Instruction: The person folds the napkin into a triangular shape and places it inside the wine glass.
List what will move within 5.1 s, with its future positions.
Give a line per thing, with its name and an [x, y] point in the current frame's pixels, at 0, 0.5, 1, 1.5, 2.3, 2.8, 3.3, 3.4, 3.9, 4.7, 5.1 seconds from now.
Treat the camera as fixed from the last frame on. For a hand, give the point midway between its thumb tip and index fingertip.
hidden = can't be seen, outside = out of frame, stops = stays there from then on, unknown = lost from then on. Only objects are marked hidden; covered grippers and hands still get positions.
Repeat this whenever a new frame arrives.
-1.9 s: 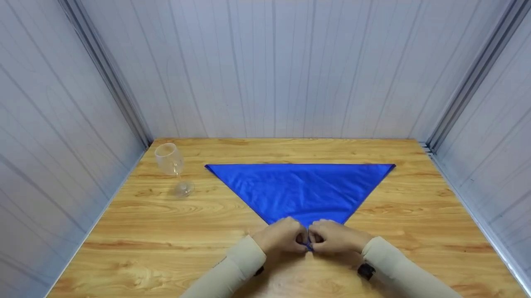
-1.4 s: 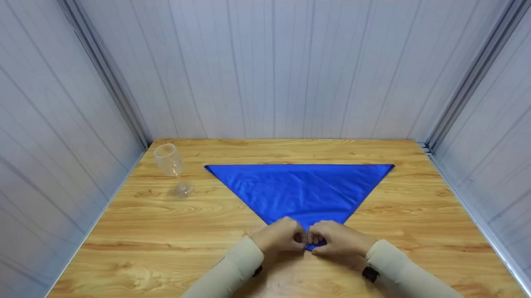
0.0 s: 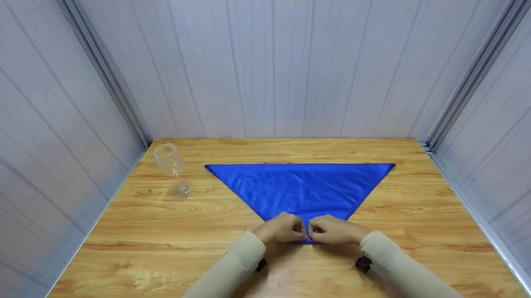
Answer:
left hand: [301, 235] [300, 237] [299, 242] [299, 235] [299, 232] [298, 230] [297, 229] [297, 228] [296, 229] [295, 231] [294, 225]
right hand: [309, 235] [309, 235] [310, 234] [311, 233] [313, 238] [313, 230] [315, 228] [314, 228] [314, 225] stops

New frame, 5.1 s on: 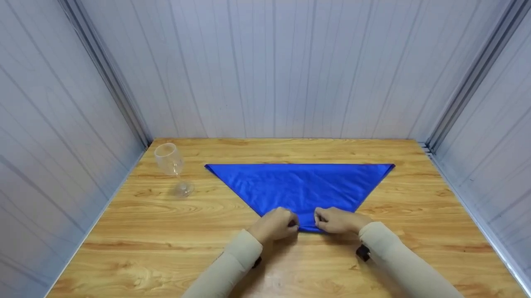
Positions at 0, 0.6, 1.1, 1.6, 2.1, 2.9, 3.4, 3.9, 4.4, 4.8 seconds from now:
left hand: [294, 225] [293, 221] [293, 221] [293, 221] [292, 220] [292, 222] [291, 222] [291, 215] stops

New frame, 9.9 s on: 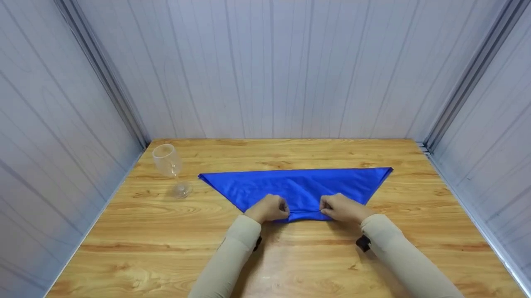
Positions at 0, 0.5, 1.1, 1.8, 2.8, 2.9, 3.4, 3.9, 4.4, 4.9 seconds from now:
left hand: [283, 213] [283, 213] [284, 219] [284, 225] [283, 213] stops

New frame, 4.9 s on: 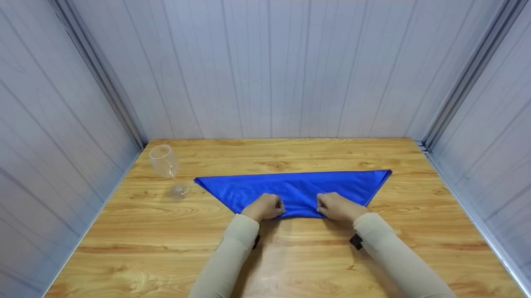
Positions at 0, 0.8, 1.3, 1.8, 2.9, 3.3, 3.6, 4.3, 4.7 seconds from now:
right hand: [316, 207] [317, 213] [318, 218] [318, 219] [319, 217] [319, 216] [319, 216] [318, 214] [319, 220]

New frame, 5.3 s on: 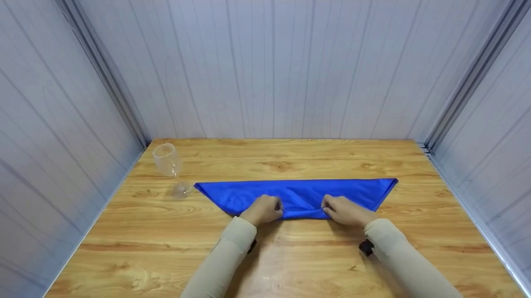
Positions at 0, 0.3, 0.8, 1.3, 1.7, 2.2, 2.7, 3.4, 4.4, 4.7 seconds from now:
left hand: [278, 211] [278, 210] [278, 211] [279, 214] [279, 217] [279, 222] [279, 221] [280, 212] stops
right hand: [320, 208] [320, 206] [320, 208] [321, 211] [323, 215] [323, 216] [324, 216] [323, 214] [320, 221] [322, 220]

